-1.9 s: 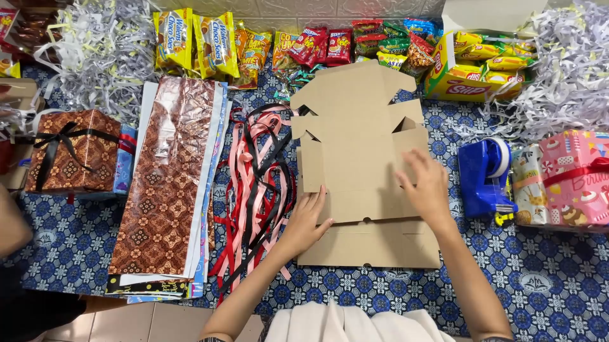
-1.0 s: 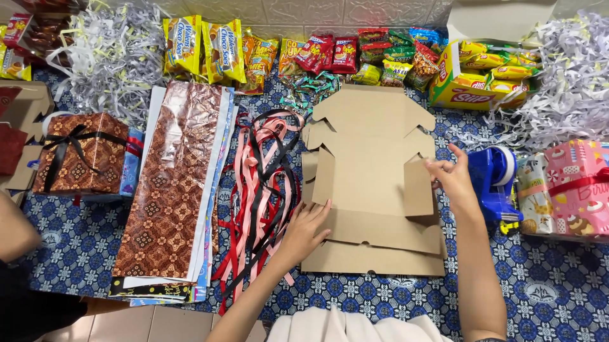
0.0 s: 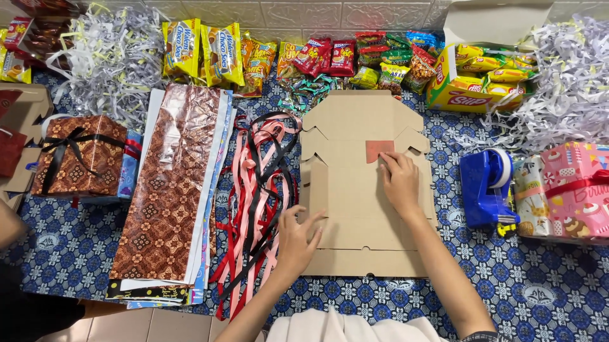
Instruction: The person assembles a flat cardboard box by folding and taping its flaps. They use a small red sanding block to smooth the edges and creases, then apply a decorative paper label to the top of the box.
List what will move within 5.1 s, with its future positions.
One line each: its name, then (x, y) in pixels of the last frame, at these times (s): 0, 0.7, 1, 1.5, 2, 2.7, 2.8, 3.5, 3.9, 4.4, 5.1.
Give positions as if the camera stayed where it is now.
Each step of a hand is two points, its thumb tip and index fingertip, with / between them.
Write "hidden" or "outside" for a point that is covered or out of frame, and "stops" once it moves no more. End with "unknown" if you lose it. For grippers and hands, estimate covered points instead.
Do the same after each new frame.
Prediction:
left hand: (319, 229)/(322, 212) (383, 175)/(386, 153) (383, 174)/(381, 152) (382, 175)/(380, 153) (382, 176)/(387, 156) (381, 175)/(387, 156) (382, 176)/(388, 156) (382, 177)/(387, 156) (381, 178)/(373, 147) stops
right hand: (383, 166)/(382, 156) (396, 163)/(391, 153) (399, 159)/(403, 155) (396, 159)/(401, 159) (392, 156)/(397, 157) (391, 154)/(398, 155) (392, 159)/(399, 159) (392, 143)/(399, 143) (381, 153)/(388, 152) (380, 139)/(387, 140) (379, 159)/(379, 157)

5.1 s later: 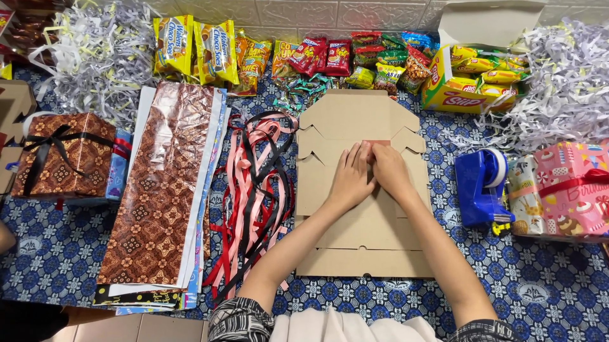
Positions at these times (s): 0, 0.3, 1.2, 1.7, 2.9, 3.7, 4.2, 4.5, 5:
left hand: (377, 178)/(368, 145) (380, 177)/(368, 144) (382, 176)/(378, 151) (383, 177)/(378, 151) (380, 181)/(378, 159) (326, 155)/(316, 135) (309, 156)/(314, 140) (348, 160)/(337, 122) (346, 175)/(348, 157)
right hand: (375, 159)/(375, 157) (368, 141)/(372, 139) (376, 135)/(382, 136) (386, 163)/(396, 162) (375, 175)/(376, 165) (410, 159)/(411, 157) (411, 160)/(412, 157) (410, 161)/(412, 157) (353, 155)/(346, 148)

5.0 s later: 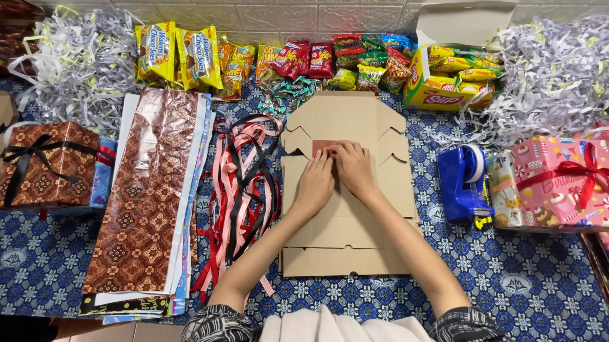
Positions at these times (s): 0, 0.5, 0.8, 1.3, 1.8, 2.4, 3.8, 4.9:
left hand: (330, 176)/(332, 158) (318, 179)/(309, 161) (318, 181)/(312, 165) (318, 181)/(313, 165) (317, 183)/(311, 167) (315, 184)/(312, 167) (312, 182)/(304, 160) (314, 183)/(311, 162)
right hand: (336, 156)/(330, 149) (331, 154)/(331, 146) (333, 153)/(331, 145) (322, 158)/(318, 153) (322, 155)/(319, 155) (312, 160)/(316, 159) (309, 164)/(316, 162) (313, 157)/(320, 156)

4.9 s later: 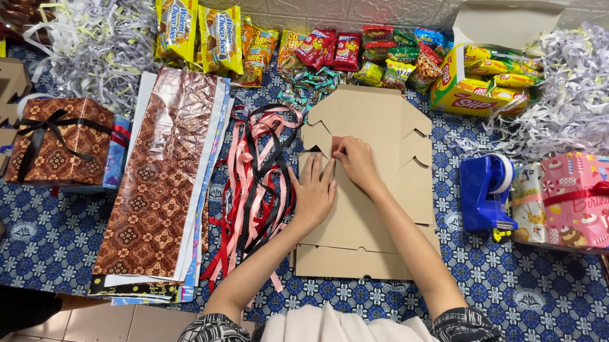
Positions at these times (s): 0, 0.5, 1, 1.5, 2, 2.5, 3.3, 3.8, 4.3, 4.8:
right hand: (333, 154)/(341, 153) (336, 137)/(343, 139) (335, 146)/(344, 147) (342, 153)/(352, 154) (353, 145)/(362, 146) (359, 138)/(365, 142) (340, 137)/(346, 140) (330, 146)/(338, 147) (329, 142)/(336, 143) (340, 188)/(345, 183)

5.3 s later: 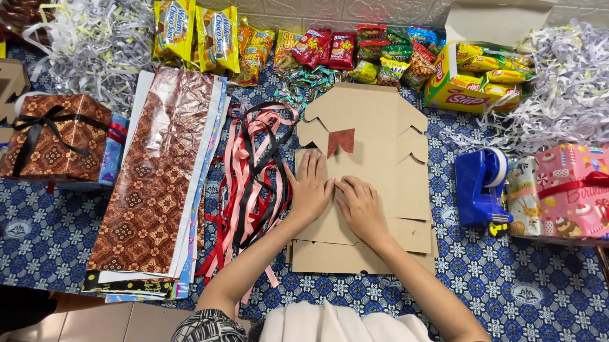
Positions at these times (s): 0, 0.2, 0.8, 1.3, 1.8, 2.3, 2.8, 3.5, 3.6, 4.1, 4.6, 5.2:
flat brown cardboard box blank with red underside: (362, 165) (361, 166) (362, 166) (363, 167) (357, 143) (362, 174) (361, 195) stops
left hand: (333, 179)/(322, 155) (333, 178)/(327, 160) (330, 181)/(332, 156) (331, 179)/(330, 150) (324, 157)/(320, 131) (331, 210)/(324, 174) (330, 226)/(326, 190) (330, 229)/(325, 189) (332, 227)/(316, 180) (377, 179)/(383, 149) (383, 155)/(383, 140) (382, 156)/(382, 138)
right hand: (337, 199)/(338, 184) (337, 199)/(339, 182) (336, 199)/(337, 182) (324, 240)/(336, 185) (376, 219)/(346, 192) (354, 276)/(341, 239) (407, 165)/(416, 137) (386, 153)/(385, 142) (381, 155)/(382, 145) (383, 156)/(383, 146) (388, 152)/(391, 152) (387, 125)/(393, 127)

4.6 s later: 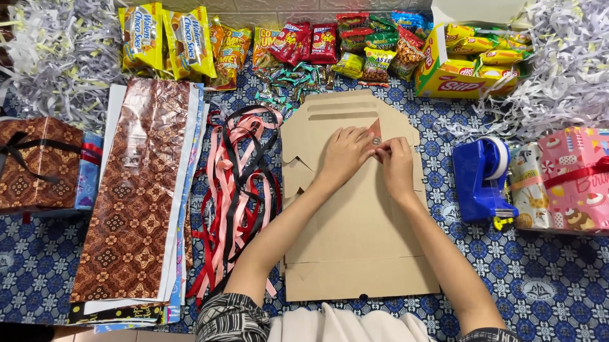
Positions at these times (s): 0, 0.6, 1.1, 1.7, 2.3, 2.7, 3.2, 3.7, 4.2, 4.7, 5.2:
left hand: (374, 152)/(373, 136) (373, 154)/(372, 135) (373, 151)/(375, 133) (372, 151)/(373, 130) (372, 150)/(374, 128) (371, 151)/(369, 121) (350, 139)/(350, 108) (363, 142)/(365, 123) (358, 146)/(374, 129) (362, 150)/(375, 131) (365, 150)/(376, 132)
right hand: (379, 149)/(382, 149) (377, 120)/(383, 121) (380, 113)/(386, 116) (376, 116)/(383, 119) (381, 164)/(391, 165) (379, 130)/(386, 132) (368, 126)/(374, 128) (374, 149)/(379, 151) (373, 120)/(380, 120) (375, 128)/(385, 129) (382, 139)/(389, 139)

